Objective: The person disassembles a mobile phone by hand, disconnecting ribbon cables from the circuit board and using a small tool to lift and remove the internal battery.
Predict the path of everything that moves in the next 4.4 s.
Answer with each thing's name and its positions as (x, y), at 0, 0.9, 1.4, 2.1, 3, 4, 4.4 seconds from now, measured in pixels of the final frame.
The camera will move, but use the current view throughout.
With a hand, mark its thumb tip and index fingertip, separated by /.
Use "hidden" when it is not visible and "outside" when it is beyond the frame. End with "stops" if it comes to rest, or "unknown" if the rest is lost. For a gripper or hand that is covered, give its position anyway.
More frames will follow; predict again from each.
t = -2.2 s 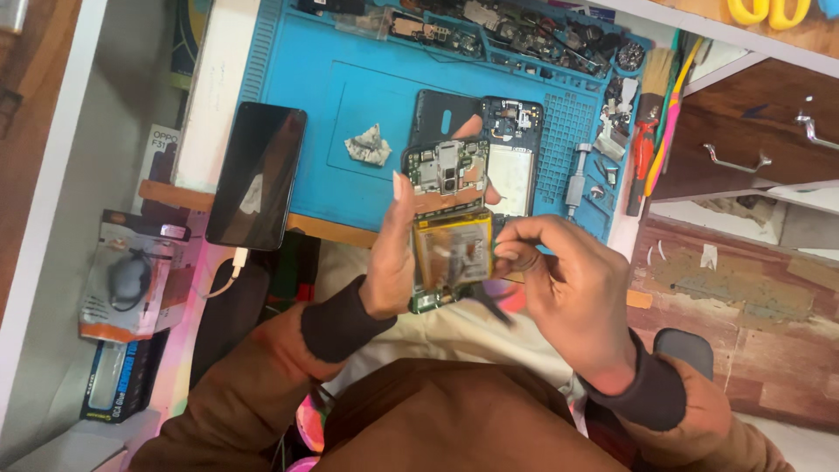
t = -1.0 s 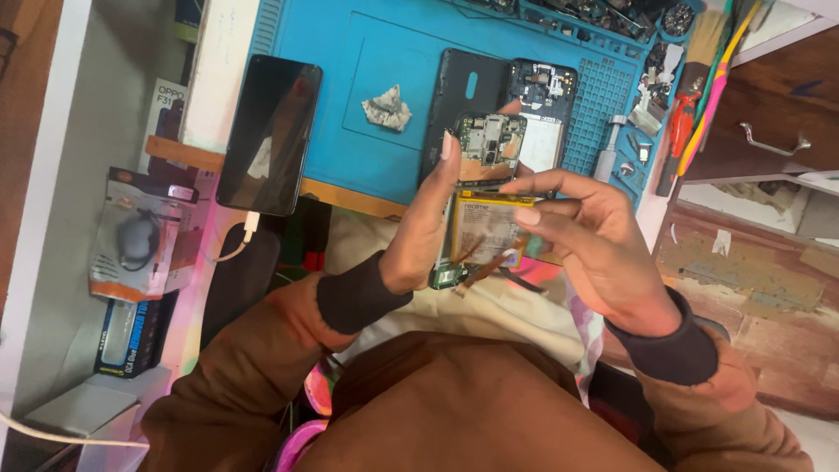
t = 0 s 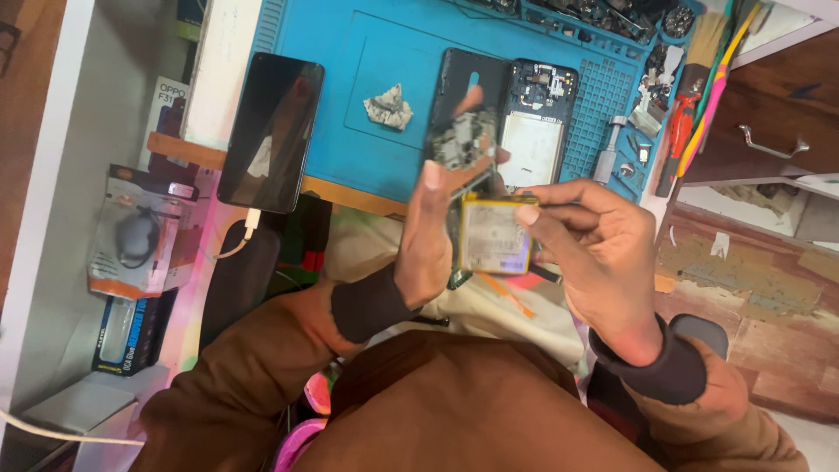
open phone chassis with orange ribbon cables: (461, 186) (380, 120) (393, 122) (395, 122) (405, 112) (402, 99) (409, 91)
yellow-edged phone battery: (497, 236) (458, 325) (454, 319) (604, 187) (639, 178) (594, 187) (589, 202)
black ribbon flex cable: (541, 273) (416, 323) (420, 329) (580, 134) (574, 111) stops
left hand: (427, 168)/(468, 100) (306, 75)/(399, 56) (320, 74)/(397, 36) (319, 67)/(396, 31) (401, 90)/(380, 35) (435, 123)/(393, 40) (552, 202)/(550, 180)
right hand: (529, 216)/(531, 201) (466, 343)/(449, 314) (459, 333)/(448, 318) (565, 176)/(582, 169) (664, 163)/(641, 133) (650, 191)/(600, 156) (671, 202)/(611, 181)

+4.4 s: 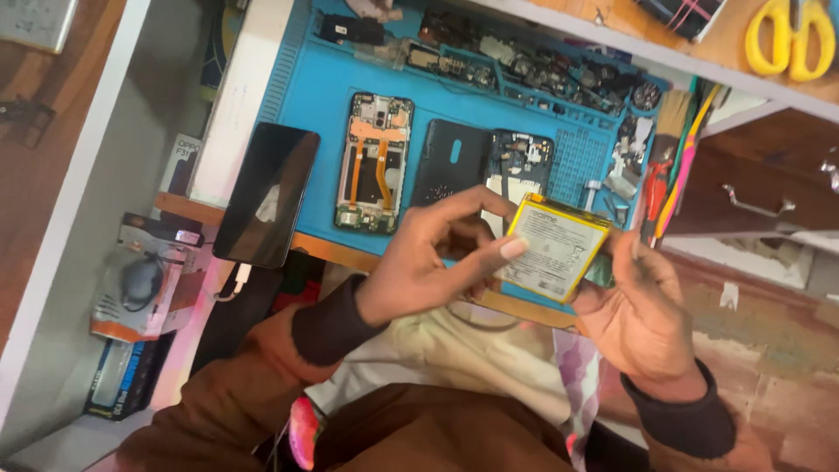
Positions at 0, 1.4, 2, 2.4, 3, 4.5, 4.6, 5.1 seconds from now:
yellow-edged phone battery: (553, 249) (527, 235) (529, 234) (532, 234) (518, 233) (517, 241) (517, 240) (507, 246)
left hand: (515, 249)/(516, 230) (502, 231)/(518, 197) (507, 235)/(510, 193) (495, 240)/(500, 208) (497, 253)/(506, 213) (494, 245)/(500, 235) (491, 244)/(495, 228) (484, 241)/(490, 225)
right hand: (628, 251)/(578, 232) (549, 243)/(536, 244) (546, 242)/(535, 233) (551, 242)/(539, 228) (532, 236)/(522, 223) (551, 240)/(532, 230) (560, 234)/(544, 230) (550, 234)/(536, 213)

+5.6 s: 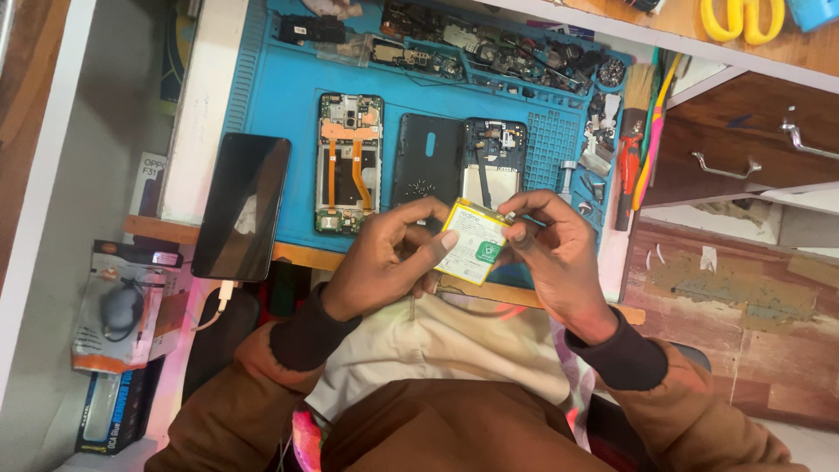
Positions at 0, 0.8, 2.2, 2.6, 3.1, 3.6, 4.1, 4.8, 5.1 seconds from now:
left hand: (451, 242)/(457, 230) (452, 238)/(465, 209) (449, 237)/(454, 225) (447, 246)/(446, 232) (458, 238)/(462, 220) (459, 244)/(440, 250) (459, 239)/(462, 232) (453, 234)/(455, 232) (451, 238)/(456, 234)
right hand: (513, 227)/(505, 209) (498, 236)/(474, 223) (490, 237)/(490, 231) (486, 243)/(483, 227) (490, 242)/(482, 229) (479, 248)/(470, 235) (491, 236)/(481, 233) (481, 245)/(472, 222) (477, 247)/(469, 226)

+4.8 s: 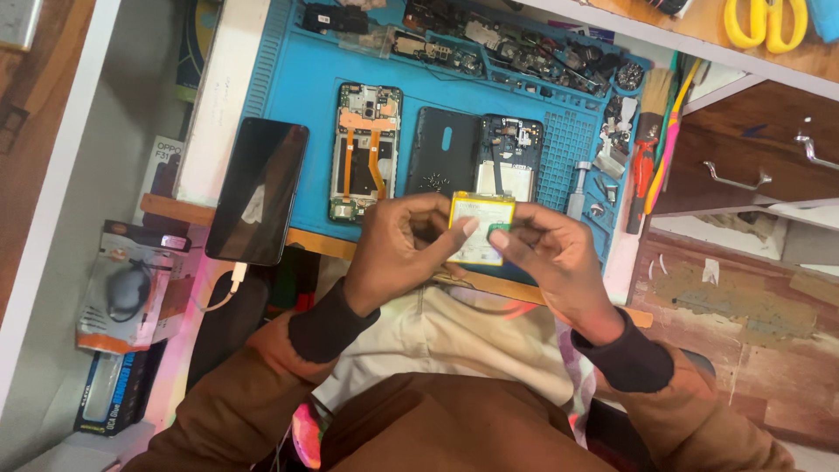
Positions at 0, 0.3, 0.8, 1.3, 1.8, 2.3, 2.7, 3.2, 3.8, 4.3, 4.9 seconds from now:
yellow-edged phone battery: (480, 229) (478, 235) (482, 228) (479, 235) (487, 220) (486, 227) (481, 230) (478, 229) (477, 243) stops
left hand: (471, 227)/(472, 226) (469, 231)/(473, 228) (466, 218)/(464, 227) (462, 230)/(456, 238) (463, 219)/(464, 229) (477, 242)/(449, 261) (465, 221)/(463, 238) (465, 227)/(451, 244) (473, 241)/(467, 244) (476, 249)/(464, 255) (473, 243)/(478, 244)
right hand: (498, 240)/(489, 217) (494, 242)/(485, 221) (514, 223)/(503, 211) (509, 226)/(489, 218) (501, 236)/(493, 225) (494, 244)/(495, 243) (510, 232)/(498, 244) (513, 229)/(489, 220) (493, 242)/(495, 252) (494, 245)/(503, 262) (509, 229)/(490, 227)

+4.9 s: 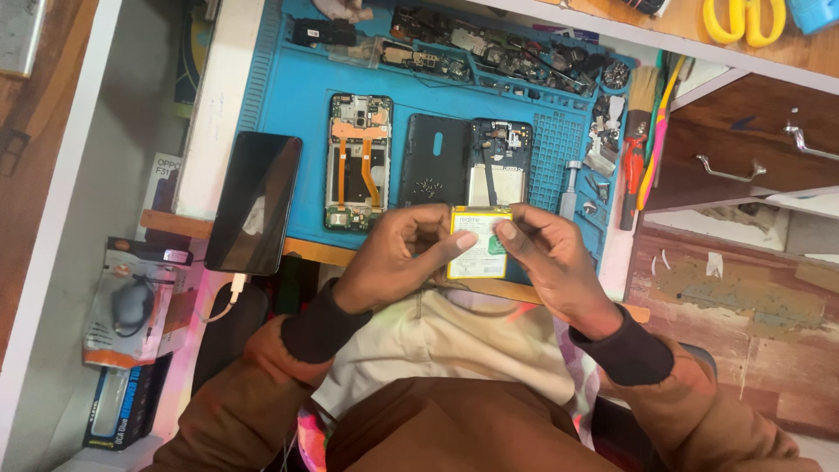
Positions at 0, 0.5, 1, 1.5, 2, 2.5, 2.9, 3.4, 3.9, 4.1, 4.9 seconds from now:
yellow-edged phone battery: (478, 243) (479, 243) (478, 244) (466, 230) (428, 205) (441, 181) (439, 142) (441, 154) (447, 210) (442, 214) (445, 233)
black ribbon flex cable: (489, 180) (489, 180) (489, 180) (489, 180) (489, 180) (489, 180) (501, 189) (521, 183) (533, 199) (524, 208) (507, 176)
left hand: (468, 242)/(473, 243) (474, 244)/(465, 247) (479, 251)/(481, 240) (467, 230)/(474, 214) (426, 203)/(437, 177) (436, 208)/(439, 164) (446, 151)/(441, 115) (448, 163)/(443, 129) (483, 194)/(449, 186) (478, 191)/(443, 139) (490, 218)/(497, 218)
right hand: (504, 227)/(486, 226) (499, 235)/(490, 224) (498, 241)/(494, 243) (570, 193)/(580, 198) (558, 202)/(573, 218) (543, 201)/(564, 192) (497, 237)/(518, 226) (511, 226)/(526, 218) (539, 217)/(541, 212) (534, 220)/(536, 211) (510, 238)/(512, 212)

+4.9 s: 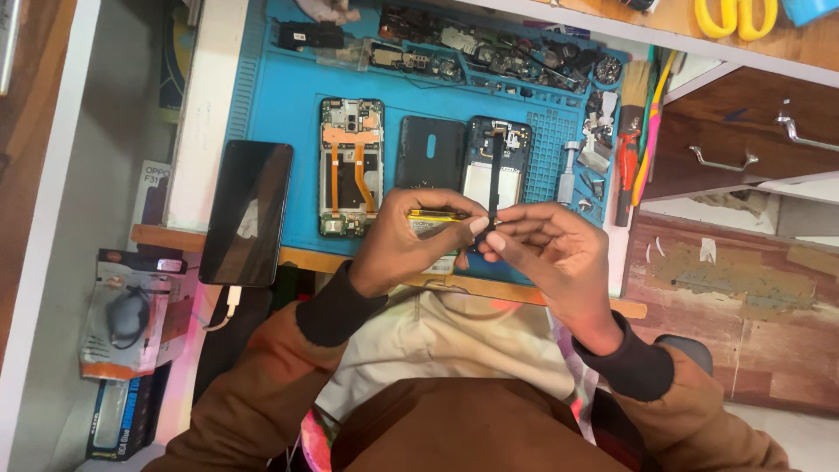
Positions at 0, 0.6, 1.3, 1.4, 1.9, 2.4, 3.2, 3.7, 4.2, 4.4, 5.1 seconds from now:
yellow-edged phone battery: (434, 240) (434, 240) (435, 239) (434, 240) (431, 239) (415, 225) (420, 226) (421, 224) (417, 227) stops
black ribbon flex cable: (496, 184) (491, 187) (486, 189) (483, 189) (480, 190) (458, 200) (503, 180) (489, 200) (484, 201) stops
left hand: (480, 224)/(487, 223) (476, 223)/(481, 224) (484, 228)/(481, 230) (482, 228)/(479, 232) (477, 216)/(478, 221) (449, 186)/(457, 190) (451, 183)/(468, 174) (449, 179)/(465, 177) (448, 185)/(463, 183) stops
right hand: (500, 243)/(501, 216) (494, 245)/(495, 221) (493, 247)/(503, 210) (492, 248)/(505, 207) (492, 249)/(502, 210) (482, 255)/(478, 236) (518, 217)/(521, 194) (484, 259)/(489, 241) (482, 264)/(486, 237) (485, 262)/(483, 240) (502, 249)/(487, 233)

